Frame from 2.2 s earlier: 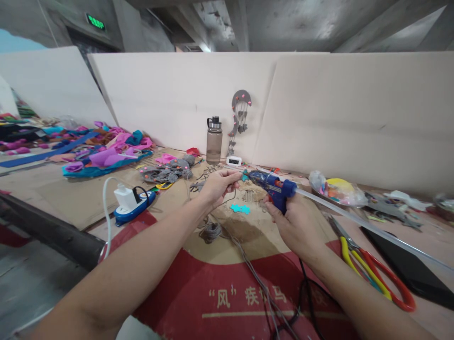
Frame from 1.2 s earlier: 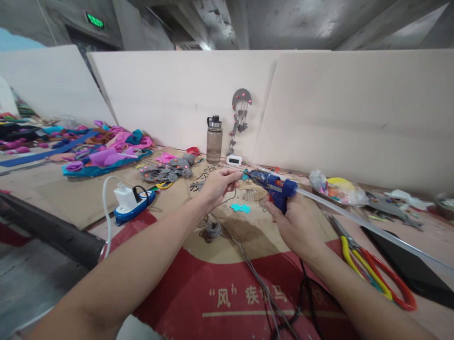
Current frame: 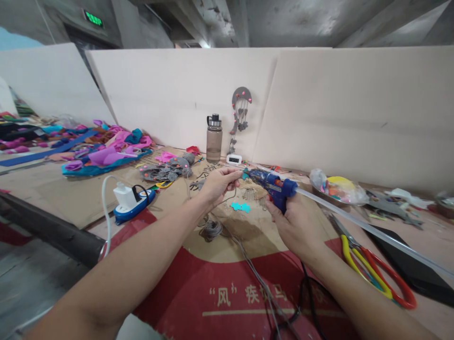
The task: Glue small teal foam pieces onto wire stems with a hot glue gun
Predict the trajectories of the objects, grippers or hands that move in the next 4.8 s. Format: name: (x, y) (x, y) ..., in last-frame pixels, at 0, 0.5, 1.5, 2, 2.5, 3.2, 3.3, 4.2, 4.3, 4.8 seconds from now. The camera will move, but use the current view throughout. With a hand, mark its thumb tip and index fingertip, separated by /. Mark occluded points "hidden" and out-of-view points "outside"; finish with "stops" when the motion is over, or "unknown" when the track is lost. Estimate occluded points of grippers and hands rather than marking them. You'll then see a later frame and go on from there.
blue hot glue gun: (275, 185) (275, 186) (278, 185) (278, 193) (277, 199) (281, 201) (279, 202) hidden hidden hidden
teal foam star on gray string: (245, 175) (245, 174) (243, 173) (239, 172) (243, 176) (245, 176) (246, 175) (256, 183) stops
left hand: (245, 172)/(241, 175) (245, 171)/(241, 175) (242, 171)/(239, 174) (237, 170)/(234, 172) (243, 174)/(239, 176) (244, 174)/(240, 177) (245, 174)/(242, 176) (255, 182)/(251, 184) stops

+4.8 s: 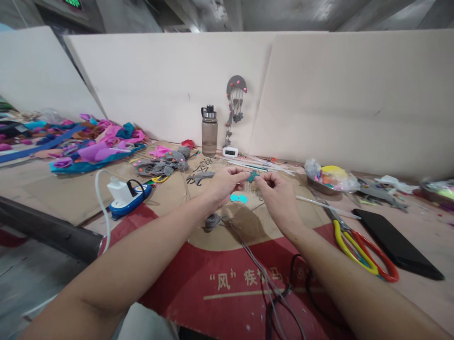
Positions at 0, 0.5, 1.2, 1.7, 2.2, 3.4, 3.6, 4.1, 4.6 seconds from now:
teal foam star on gray string: (253, 177) (252, 179) (254, 180) (255, 182) (254, 184) (254, 189) (256, 188) (258, 186) (262, 186)
left hand: (253, 175)/(248, 176) (254, 177)/(248, 179) (252, 177)/(249, 181) (251, 177)/(253, 179) (253, 181)/(252, 183) (254, 187)/(252, 188) (256, 180)/(256, 184) (233, 171)/(228, 175) (234, 170)/(226, 178)
right hand: (257, 177)/(259, 185) (257, 178)/(259, 185) (259, 179)/(258, 182) (261, 180)/(261, 186) (259, 182)/(261, 188) (257, 188)/(260, 193) (259, 185)/(265, 193) (261, 183)/(272, 192) (266, 181)/(272, 190)

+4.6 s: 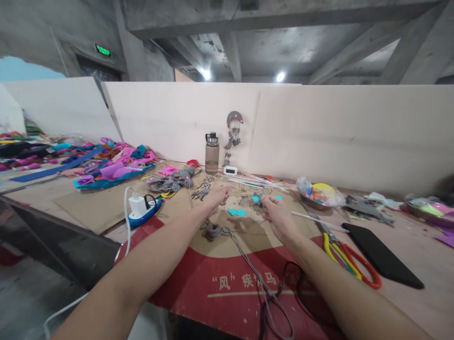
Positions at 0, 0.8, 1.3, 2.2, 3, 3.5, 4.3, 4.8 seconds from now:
left hand: (234, 186)/(227, 193) (242, 191)/(238, 193) (233, 175)/(244, 185) (237, 178)/(243, 188) (249, 193)/(249, 200) (251, 202)/(251, 202) (248, 201)/(249, 202) (251, 203)/(251, 205)
right hand: (259, 195)/(265, 203) (258, 196)/(264, 202) (256, 198)/(262, 205) (255, 199)/(260, 206) (255, 200)/(259, 207) (255, 202)/(256, 207) (252, 201)/(252, 205) (254, 203)/(256, 207)

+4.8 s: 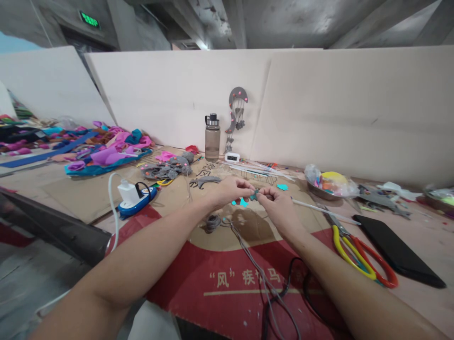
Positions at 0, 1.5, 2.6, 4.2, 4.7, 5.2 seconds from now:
blue hot glue gun: hidden hidden hidden (282, 184) (275, 172) (264, 178)
teal foam star on gray string: (255, 195) (254, 189) (256, 192) (240, 179) (234, 175) (234, 173)
left hand: (254, 194)/(254, 196) (252, 189)/(249, 187) (253, 191)/(254, 191) (238, 181)/(235, 183) (233, 177)/(230, 177) (233, 175)/(229, 176)
right hand: (257, 194)/(259, 198) (259, 188)/(262, 194) (263, 191)/(261, 194) (274, 195)/(280, 192) (269, 185)/(275, 179) (262, 191)/(263, 178)

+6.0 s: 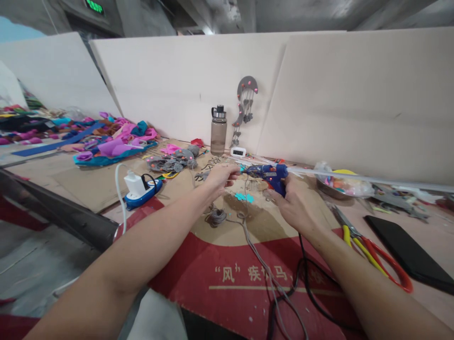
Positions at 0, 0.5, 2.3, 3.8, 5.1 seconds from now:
blue hot glue gun: (272, 175) (272, 175) (283, 190) hidden hidden
teal foam star on gray string: (242, 168) (242, 168) (249, 170) (262, 182) (259, 182)
left hand: (240, 170)/(238, 172) (241, 170)/(237, 171) (248, 174)/(241, 173) (260, 182)/(257, 185) (262, 189)/(260, 179)
right hand: (269, 187)/(270, 175) (270, 187)/(271, 179) (284, 189)/(292, 192) (271, 184)/(271, 187) (271, 181)/(272, 197)

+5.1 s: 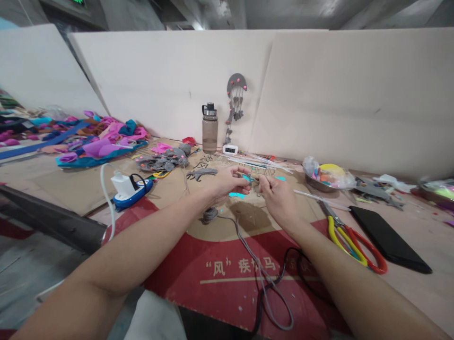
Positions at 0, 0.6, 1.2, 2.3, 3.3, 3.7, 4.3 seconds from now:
teal foam star on gray string: (248, 178) (246, 176) (248, 177) (254, 183) (255, 187) (257, 186) (255, 181)
left hand: (251, 185)/(250, 175) (252, 181)/(249, 173) (251, 182)/(251, 175) (258, 189)/(257, 182) (258, 194)/(261, 192) (257, 190)/(257, 191) (259, 183)/(255, 179)
right hand: (260, 176)/(261, 192) (258, 183)/(259, 181) (259, 182)/(260, 193) (262, 176)/(262, 187) (257, 176)/(251, 186) (259, 172)/(260, 189) (261, 179)/(262, 183)

